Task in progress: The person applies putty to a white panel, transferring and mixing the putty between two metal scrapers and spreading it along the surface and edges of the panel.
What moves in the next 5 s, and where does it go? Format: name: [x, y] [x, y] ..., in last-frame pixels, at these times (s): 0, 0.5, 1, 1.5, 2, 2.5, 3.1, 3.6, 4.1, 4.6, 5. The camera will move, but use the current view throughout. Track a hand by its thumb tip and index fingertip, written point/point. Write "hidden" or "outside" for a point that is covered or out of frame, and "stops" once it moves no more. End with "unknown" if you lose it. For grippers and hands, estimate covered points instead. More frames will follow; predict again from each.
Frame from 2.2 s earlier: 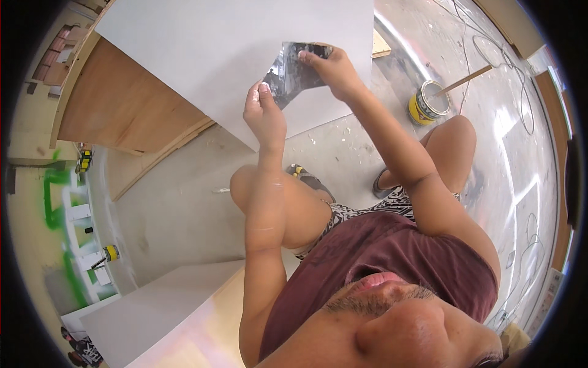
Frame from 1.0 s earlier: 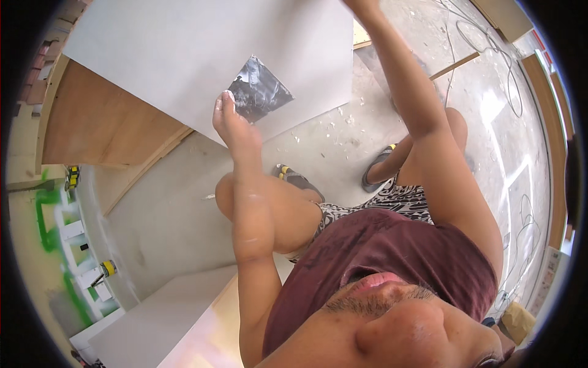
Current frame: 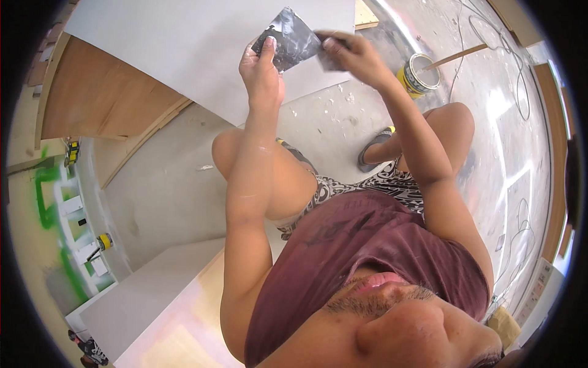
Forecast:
putty-smeared tapered metal scraper: [288, 40] [323, 64] [319, 56] [343, 74] [331, 95] [334, 65] [329, 61] [331, 60] [340, 61] stops
dark rectangular metal scraper: [331, 52] [356, 62] [396, 52] [403, 56] [361, 71] [400, 53] [368, 68] [364, 79] [384, 52] [379, 49] [384, 54]
left hand: [269, 38]/[269, 33] [324, 57]/[323, 47] [298, 50]/[305, 42] [325, 62]/[332, 56] [346, 83]/[360, 96] [311, 51]/[314, 57] [317, 53]/[302, 54] [311, 49]/[303, 50] [330, 54]/[321, 50] [327, 56]/[313, 50] [338, 58]/[324, 48]
right hand: [330, 40]/[324, 36] [352, 52]/[356, 44] [397, 37]/[392, 34] [413, 44]/[408, 39] [359, 66]/[360, 60] [421, 44]/[409, 40] [363, 71]/[360, 53] [361, 74]/[356, 58] [388, 59]/[382, 49] [380, 61]/[377, 45] [379, 59]/[371, 52]

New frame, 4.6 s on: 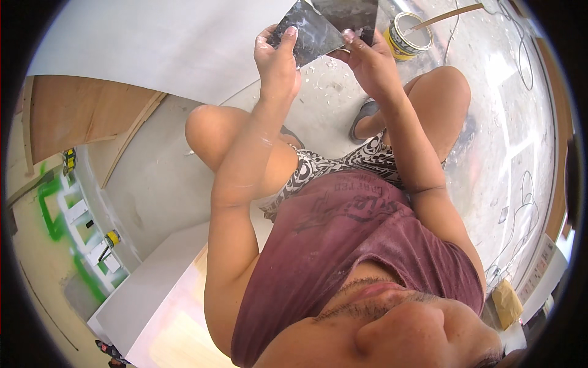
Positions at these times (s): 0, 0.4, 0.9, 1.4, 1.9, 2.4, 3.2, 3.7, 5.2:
putty-smeared tapered metal scraper: [308, 33] [309, 35] [302, 37] [301, 34] [307, 36] [301, 36] [299, 34] [310, 43] [288, 31]
dark rectangular metal scraper: [350, 16] [356, 20] [347, 24] [353, 21] [350, 29] [340, 20] [338, 23] [341, 50] [343, 20]
left hand: [293, 29]/[279, 25] [303, 31]/[290, 21] [300, 31]/[288, 21] [294, 28]/[284, 19] [305, 34]/[293, 23] [296, 32]/[281, 23] [294, 30]/[282, 22] [311, 39]/[299, 28] [281, 26]/[268, 16]
right hand: [352, 29]/[349, 11] [351, 27]/[342, 19] [343, 33]/[335, 27] [344, 32]/[334, 25] [338, 41]/[332, 32] [339, 41]/[335, 26] [337, 41]/[333, 19] [331, 59]/[324, 44] [347, 27]/[338, 29]

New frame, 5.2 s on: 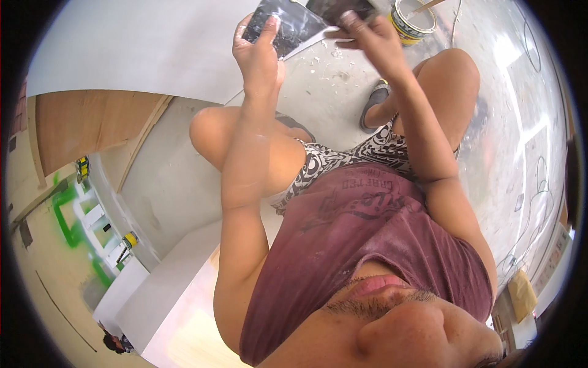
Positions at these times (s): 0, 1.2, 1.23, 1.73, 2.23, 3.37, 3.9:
putty-smeared tapered metal scraper: [285, 25] [297, 64] [295, 66] [289, 38] [277, 31] [280, 65] [340, 31]
dark rectangular metal scraper: [340, 9] [335, 23] [327, 24] [349, 16] [333, 30] hidden [450, 40]
left hand: [277, 21]/[264, 12] [312, 49]/[336, 64] [313, 49]/[337, 64] [268, 32]/[283, 35] [247, 29]/[245, 36] [246, 44]/[254, 48] outside
right hand: [345, 15]/[336, 18] [338, 27]/[339, 22] [331, 33]/[333, 27] [346, 21]/[345, 18] [336, 37]/[339, 39] outside [455, 39]/[453, 39]

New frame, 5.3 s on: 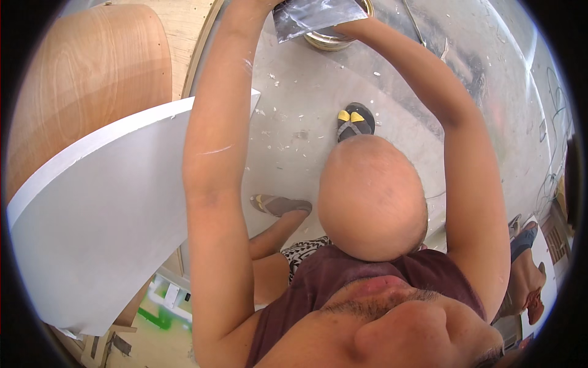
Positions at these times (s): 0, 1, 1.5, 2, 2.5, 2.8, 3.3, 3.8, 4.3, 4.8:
putty-smeared tapered metal scraper: [315, 15] [266, 48] [333, 12] [313, 30] [303, 29] [302, 26] [314, 39] [314, 59] [183, 216] [169, 240]
dark rectangular metal scraper: hidden outside [393, 12] [349, 13] outside outside outside [387, 5] [123, 21] [166, 232]
left hand: outside [245, 52]/[248, 46] [305, 18]/[311, 10] [298, 25]/[289, 12] [280, 30]/[268, 18] [284, 28]/[265, 17] [289, 44]/[282, 32] [272, 82]/[259, 60] [183, 231]/[170, 215] [177, 251]/[165, 239]
right hand: [323, 21]/[313, 17] outside [389, 20]/[380, 1] [375, 30]/[357, 12] [384, 12]/[378, 2] [370, 19]/[362, 6] [394, 0]/outside outside [220, 98]/outside [163, 247]/[153, 214]

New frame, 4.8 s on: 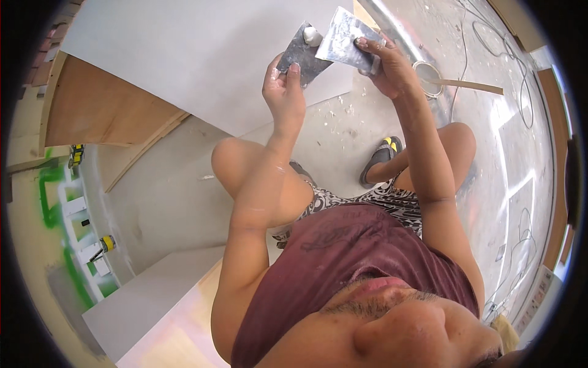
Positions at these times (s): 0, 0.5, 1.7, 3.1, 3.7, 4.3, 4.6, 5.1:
putty-smeared tapered metal scraper: [304, 54] [293, 76] [313, 79] [324, 92] [326, 90] [323, 96] stops
dark rectangular metal scraper: [351, 41] [324, 56] outside hidden hidden hidden outside outside
left hand: [295, 65]/[289, 54] [292, 78]/[287, 61] [301, 86]/[300, 74] [314, 95]/[313, 83] stops
right hand: [364, 37]/[361, 32] [327, 50]/[329, 38] outside unknown

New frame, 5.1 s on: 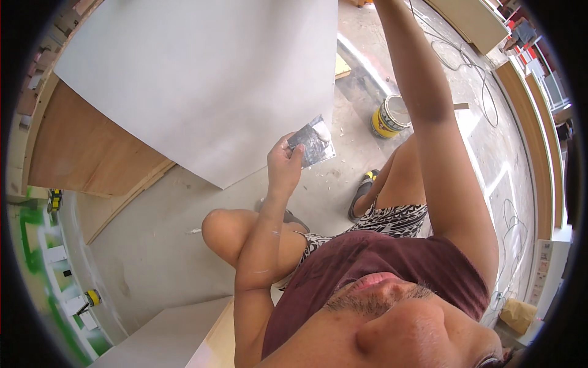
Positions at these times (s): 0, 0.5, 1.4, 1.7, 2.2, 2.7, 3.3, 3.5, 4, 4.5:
putty-smeared tapered metal scraper: [311, 143] [308, 141] [308, 141] [307, 141] [310, 141] [292, 138] [233, 137] [226, 144] [234, 133] [222, 134]
dark rectangular metal scraper: [296, 42] [310, 47] hidden hidden hidden [299, 37] [343, 61] [329, 68] [283, 96] [284, 71]
left hand: [301, 145]/[300, 133] [296, 147]/[296, 135] [294, 145]/[292, 133] [295, 145]/[292, 131] [298, 146]/[297, 133] [278, 145]/[275, 131] [218, 145]/[215, 139] [214, 149]/[211, 143] [220, 144]/[217, 139] [210, 148]/[207, 143]
right hand: outside [317, 48]/[299, 39] outside outside outside [306, 48]/[290, 37] [345, 56]/[344, 50] [318, 63]/[323, 46] [284, 97]/[283, 84] [283, 75]/[272, 64]

